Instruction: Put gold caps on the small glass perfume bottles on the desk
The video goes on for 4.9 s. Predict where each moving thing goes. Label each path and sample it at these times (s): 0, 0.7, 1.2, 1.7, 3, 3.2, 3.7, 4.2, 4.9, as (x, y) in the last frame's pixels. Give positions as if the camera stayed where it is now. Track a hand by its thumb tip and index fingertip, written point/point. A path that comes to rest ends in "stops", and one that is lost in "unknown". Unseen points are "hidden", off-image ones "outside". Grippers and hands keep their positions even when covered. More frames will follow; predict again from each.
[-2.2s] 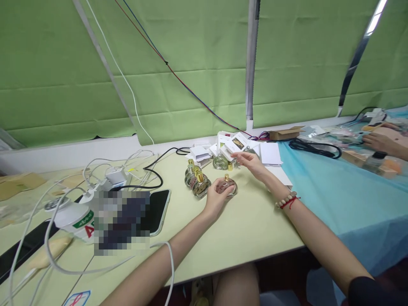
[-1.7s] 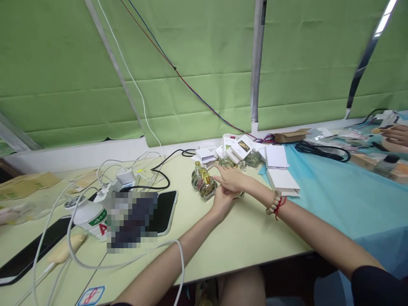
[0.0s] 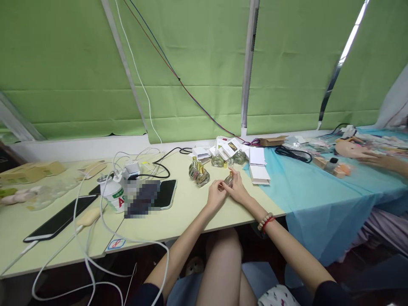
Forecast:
pinkish glass perfume bottle: (228, 181) hidden hidden (322, 211) (237, 184) (235, 185) (233, 185) (236, 183) (266, 221)
left hand: (227, 189)/(227, 185) (316, 218)/(316, 212) (209, 187)/(210, 184) (220, 193)/(219, 198) (219, 187)/(219, 194) stops

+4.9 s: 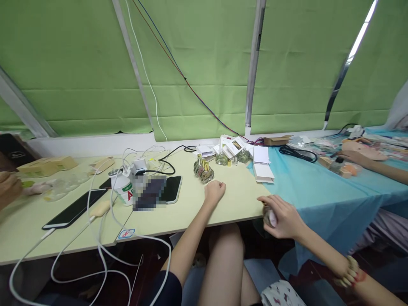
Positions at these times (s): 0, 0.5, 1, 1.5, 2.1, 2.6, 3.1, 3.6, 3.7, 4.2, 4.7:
pinkish glass perfume bottle: (270, 216) (268, 204) (267, 194) (265, 185) (247, 183) (250, 180) (244, 182) (245, 183) (237, 186) (232, 183) (231, 182)
left hand: (222, 184)/(222, 192) (222, 184)/(222, 192) (222, 184)/(222, 192) (222, 184)/(222, 192) (222, 184)/(222, 192) (221, 184)/(222, 192) (222, 184)/(222, 191) (224, 183)/(223, 192) (225, 181)/(224, 190) (233, 186)/(228, 187) (223, 184)/(227, 181)

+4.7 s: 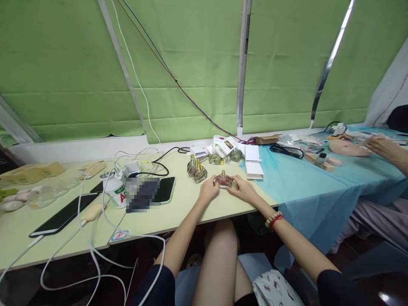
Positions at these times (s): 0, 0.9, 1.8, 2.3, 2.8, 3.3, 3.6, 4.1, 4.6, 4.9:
pinkish glass perfume bottle: (223, 180) (226, 179) (229, 177) (229, 177) (230, 181) (230, 181) (227, 184) (230, 180) (234, 177) (236, 176)
left hand: (216, 183)/(220, 180) (217, 184)/(221, 180) (217, 182)/(222, 187) (217, 182)/(221, 188) stops
right hand: (229, 188)/(228, 179) (235, 181)/(234, 169) (229, 184)/(228, 166) (230, 180)/(229, 167) (231, 188)/(227, 169) (224, 189)/(228, 168) (225, 194)/(225, 170) (225, 187)/(230, 167) (228, 181)/(236, 165) (229, 180)/(237, 166)

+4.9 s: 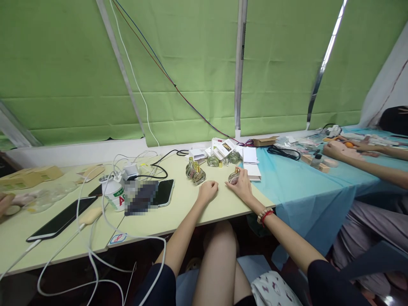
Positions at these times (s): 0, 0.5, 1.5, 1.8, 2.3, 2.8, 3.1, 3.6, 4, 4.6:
pinkish glass perfume bottle: (234, 178) (231, 179) (228, 180) (224, 183) (224, 184) (224, 183) (222, 181) (219, 177) (216, 177) (220, 183)
left hand: (215, 184)/(218, 191) (216, 184)/(218, 191) (217, 184)/(218, 189) (224, 186)/(222, 181) (227, 187)/(222, 184) (226, 187)/(222, 184) (224, 185)/(220, 184) (219, 180)/(215, 177) (216, 180)/(213, 179) (218, 177)/(219, 183)
right hand: (227, 181)/(235, 168) (227, 187)/(227, 172) (228, 184)/(227, 172) (229, 179)/(228, 172) (229, 178)/(227, 175) (228, 175)/(226, 174) (224, 173)/(223, 173) (221, 180)/(222, 171) (225, 181)/(221, 170) (219, 178)/(217, 170)

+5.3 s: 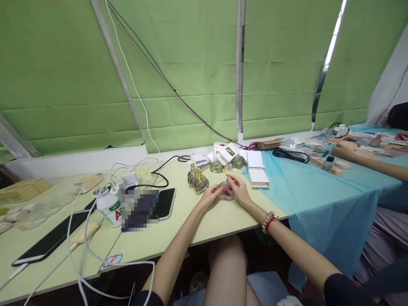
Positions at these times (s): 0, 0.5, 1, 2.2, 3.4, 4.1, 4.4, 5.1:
pinkish glass perfume bottle: (226, 191) (226, 190) (226, 189) (223, 187) (218, 179) (219, 180) (219, 174) (215, 174)
gold bottle cap: (224, 170) (224, 170) (224, 170) (223, 171) (218, 172) (217, 174) (218, 171) (212, 166)
left hand: (225, 187)/(226, 190) (226, 188)/(227, 189) (226, 188)/(227, 188) (222, 191)/(223, 187) (225, 184)/(220, 174) (226, 184)/(221, 174) (221, 184)/(215, 169) (224, 186)/(227, 189)
right hand: (228, 178)/(225, 176) (230, 179)/(228, 178) (229, 181)/(227, 178) (224, 179)/(223, 169) (219, 172)/(216, 170) (220, 172)/(216, 173) (217, 177)/(216, 167) (219, 182)/(218, 172)

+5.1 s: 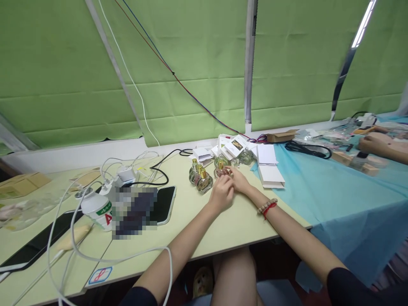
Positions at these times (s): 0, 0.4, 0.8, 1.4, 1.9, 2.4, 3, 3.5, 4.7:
pinkish glass perfume bottle: (221, 171) (215, 172) (214, 172) (209, 173) stops
gold bottle cap: (217, 162) (213, 163) (212, 163) (206, 164) stops
greenish glass perfume bottle: (246, 156) (246, 156) (246, 156) (246, 156) (244, 155) (244, 158) (245, 157) (233, 170) (236, 185)
white box with gold picture: (236, 146) (236, 146) (236, 146) (236, 146) (236, 146) (236, 146) (236, 146) (236, 146) (260, 139)
left hand: (231, 186)/(235, 189) (233, 189)/(236, 194) (233, 192)/(235, 197) (232, 192)/(234, 198) (233, 193)/(235, 199) (233, 193)/(235, 199) (232, 193)/(234, 199) (232, 184)/(227, 179) (238, 186)/(235, 180)
right hand: (225, 180)/(224, 168) (226, 184)/(219, 168) (219, 183)/(216, 170) (217, 180)/(213, 174) (243, 162)/(247, 148) (240, 164)/(244, 155) (251, 156)/(252, 152) (238, 160)/(236, 159) (249, 149)/(267, 140)

